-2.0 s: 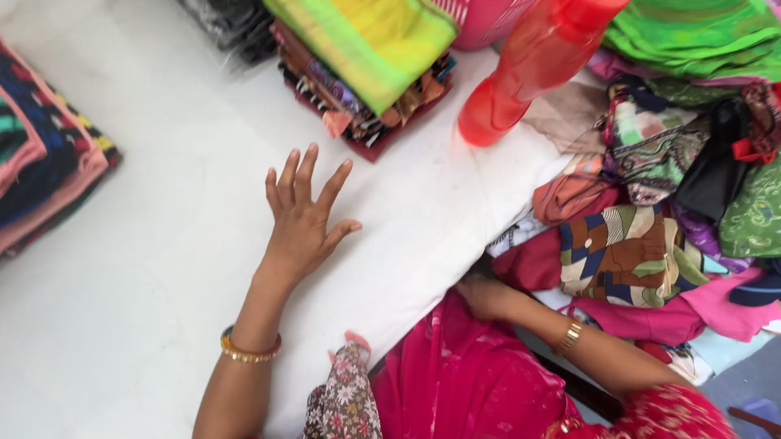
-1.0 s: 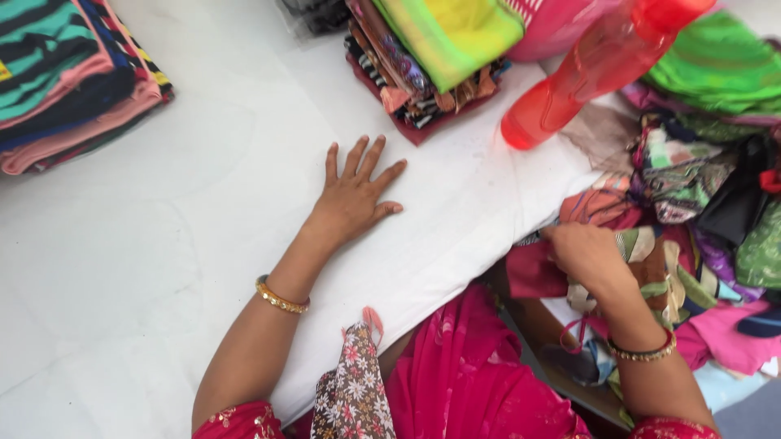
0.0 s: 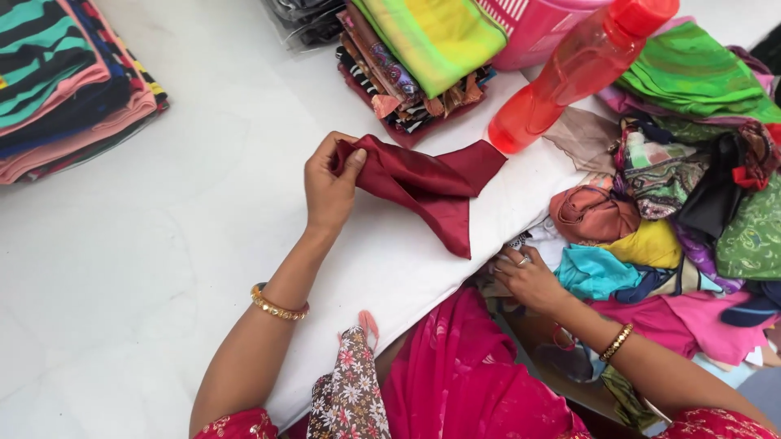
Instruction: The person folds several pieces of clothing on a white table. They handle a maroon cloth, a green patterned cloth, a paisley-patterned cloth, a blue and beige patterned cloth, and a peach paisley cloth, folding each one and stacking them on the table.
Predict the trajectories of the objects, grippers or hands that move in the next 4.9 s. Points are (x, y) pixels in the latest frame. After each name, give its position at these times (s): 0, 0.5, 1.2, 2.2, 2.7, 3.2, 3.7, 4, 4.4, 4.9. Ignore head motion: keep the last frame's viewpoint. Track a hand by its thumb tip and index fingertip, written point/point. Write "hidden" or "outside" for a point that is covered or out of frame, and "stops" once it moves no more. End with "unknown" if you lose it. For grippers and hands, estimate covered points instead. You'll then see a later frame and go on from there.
maroon satin cloth: (427, 187) (365, 176) (261, 255) (215, 215) (260, 250) (257, 284) (216, 303) (221, 295) (237, 283) (260, 281)
blue, beige and brown patterned cloth: (506, 271) (618, 199) (563, 191) stops
left hand: (364, 148)/(363, 150) (299, 128)/(303, 134) (111, 231)/(123, 196) (97, 249)/(82, 232) (202, 330)/(195, 329) (312, 355)/(288, 315) (169, 381)/(173, 374) (248, 324)/(250, 307) (296, 264)/(264, 222) (261, 247)/(233, 201)
right hand: (506, 281)/(496, 267) (716, 158)/(706, 163) (331, 221)/(310, 196) (291, 152)/(276, 127) (356, 210)/(350, 206) (337, 254)/(331, 253) (233, 350)/(191, 340) (259, 262)/(230, 235) (284, 210)/(268, 188) (288, 230)/(263, 203)

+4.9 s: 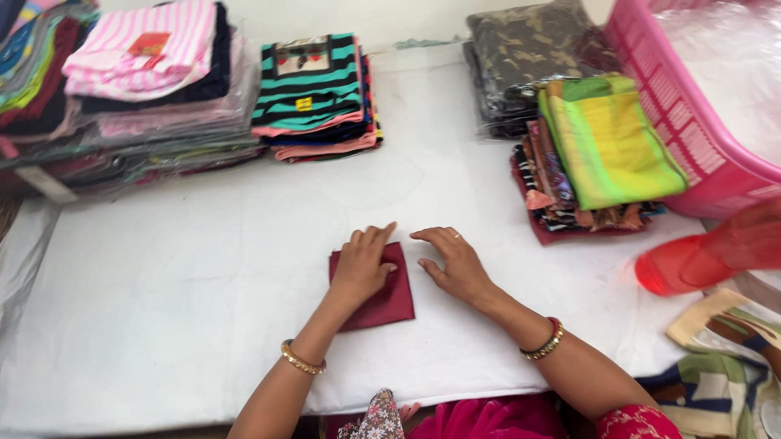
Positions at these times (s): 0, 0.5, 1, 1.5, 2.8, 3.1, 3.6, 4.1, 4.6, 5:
maroon satin cloth: (378, 293) (398, 276) (432, 281) stops
lime green and yellow cloth: (607, 140) (607, 140) (607, 140) (620, 151) (365, 231) (375, 236) (326, 253) (329, 251) (351, 244) (376, 236)
left hand: (395, 267)/(393, 225) (405, 256)/(404, 228) (424, 234)/(429, 200) (523, 218)/(530, 204) (243, 229)/(258, 206) (274, 256)/(253, 233) (268, 272)/(231, 244) (267, 272)/(226, 244) (312, 246)/(265, 201) (411, 205)/(389, 174)
right hand: (420, 263)/(413, 236) (418, 281)/(420, 222) (511, 246)/(516, 215) (579, 135)/(583, 137) (487, 223)/(489, 210) (488, 214)/(497, 203) (404, 259)/(390, 226) (386, 252)/(357, 230) (388, 263)/(376, 218) (431, 219)/(428, 202)

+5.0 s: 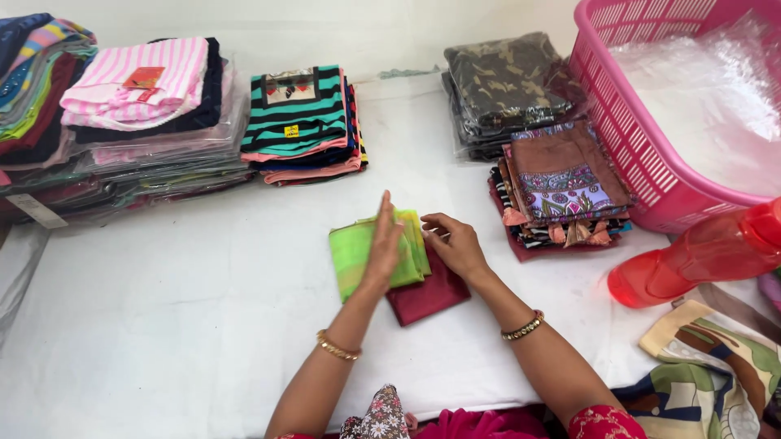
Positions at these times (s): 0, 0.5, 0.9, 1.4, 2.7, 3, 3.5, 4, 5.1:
lime green and yellow cloth: (372, 252) (378, 250) (376, 252) (366, 247) (391, 242) (389, 252) (423, 261) (532, 245) (597, 151)
left hand: (405, 222)/(383, 192) (400, 257)/(389, 224) (414, 314)/(404, 239) (332, 233)/(345, 224) (395, 252)/(398, 245) (370, 237)/(378, 223) (397, 255)/(405, 237) (497, 228)/(506, 224) (563, 131)/(567, 112)
right hand: (425, 234)/(422, 218) (408, 244)/(415, 220) (404, 234)/(411, 228) (374, 293)/(371, 252) (410, 240)/(417, 201) (386, 234)/(387, 192) (430, 256)/(434, 219) (554, 262)/(552, 248) (607, 185)/(641, 161)

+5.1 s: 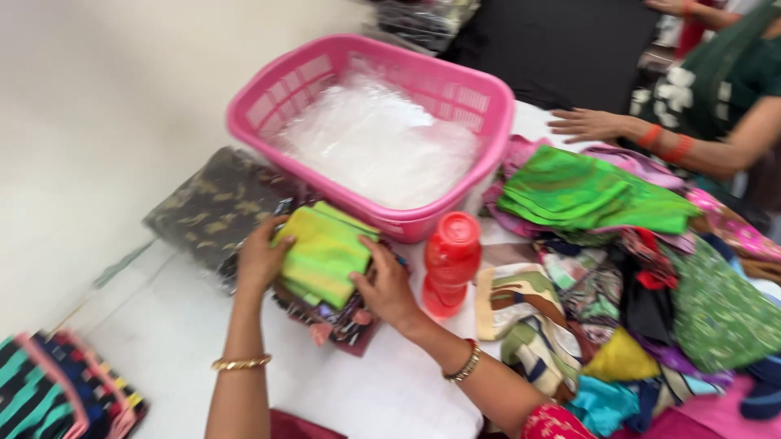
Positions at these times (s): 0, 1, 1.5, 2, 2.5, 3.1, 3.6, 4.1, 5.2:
maroon satin cloth: (299, 428) (299, 428) outside outside (287, 275) (311, 247) (311, 249) (308, 261) (308, 261)
lime green and yellow cloth: (323, 252) (338, 232) (292, 233) stops
bright green marbled cloth: (586, 193) (586, 193) (586, 193) (586, 193) (586, 193) (586, 193) (586, 193) (586, 193) (643, 250)
left hand: (292, 239)/(283, 219) (317, 278)/(316, 244) outside outside (248, 306)/(204, 273) (322, 267)/(301, 236) (332, 277)/(305, 241) (332, 435)/(319, 370) outside
right hand: (352, 276)/(361, 237) (339, 328)/(328, 278) outside outside (291, 270)/(282, 232) (315, 259)/(304, 223) (316, 260)/(316, 223) (495, 308)/(482, 309) (719, 306)/(678, 276)

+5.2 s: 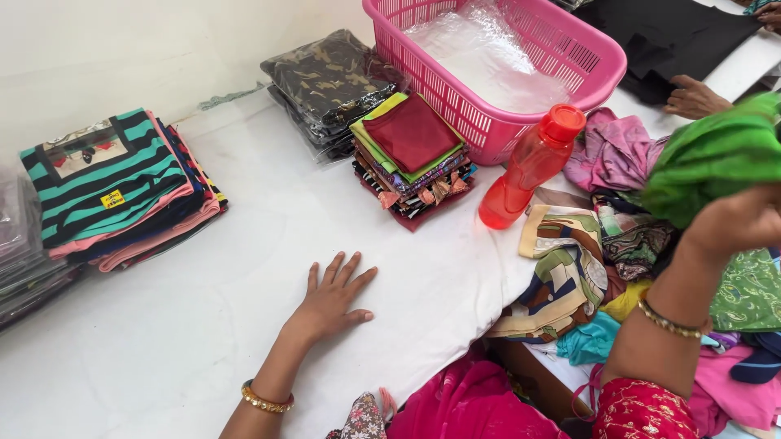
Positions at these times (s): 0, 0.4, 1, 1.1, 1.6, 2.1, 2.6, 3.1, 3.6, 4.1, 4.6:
bright green marbled cloth: (714, 159) (492, 244) (322, 277) (326, 259) (287, 255) (274, 255) (140, 157) (231, 305) (261, 320) (261, 319) (255, 326)
left hand: (373, 320)/(374, 269) (397, 334)/(377, 245) (168, 308)/(170, 279) (128, 328)/(131, 310) outside (43, 347)/(43, 346) outside outside (231, 364)/(230, 302) (246, 340)/(246, 310) (301, 302)/(292, 259)
right hand: outside/(750, 148) (396, 294)/(373, 282) (372, 134)/(364, 134) (410, 93)/(408, 84) (469, 24)/(473, 29) (330, 27)/(333, 33) outside (399, 260)/(388, 256) (430, 270)/(418, 266) (429, 263)/(402, 242) (334, 303)/(302, 306)

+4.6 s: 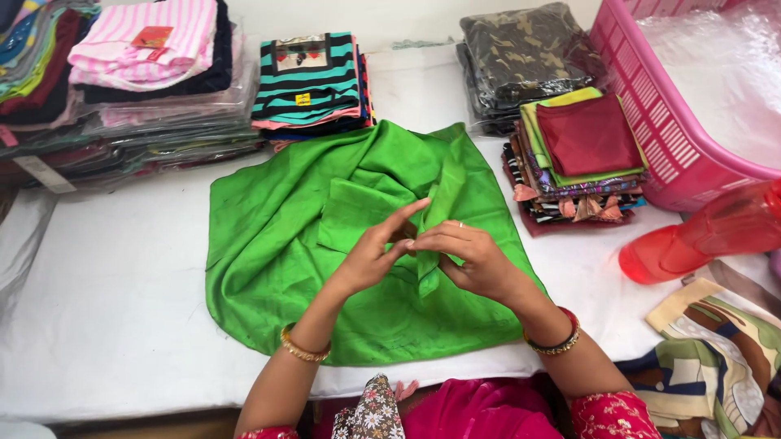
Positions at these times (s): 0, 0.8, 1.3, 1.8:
left hand: (414, 243)/(424, 202) (451, 257)/(455, 247) (408, 235)/(416, 229) (221, 323)/(239, 315)
right hand: (441, 258)/(415, 246) (475, 275)/(465, 261) (526, 275)/(514, 268) (557, 298)/(551, 293)

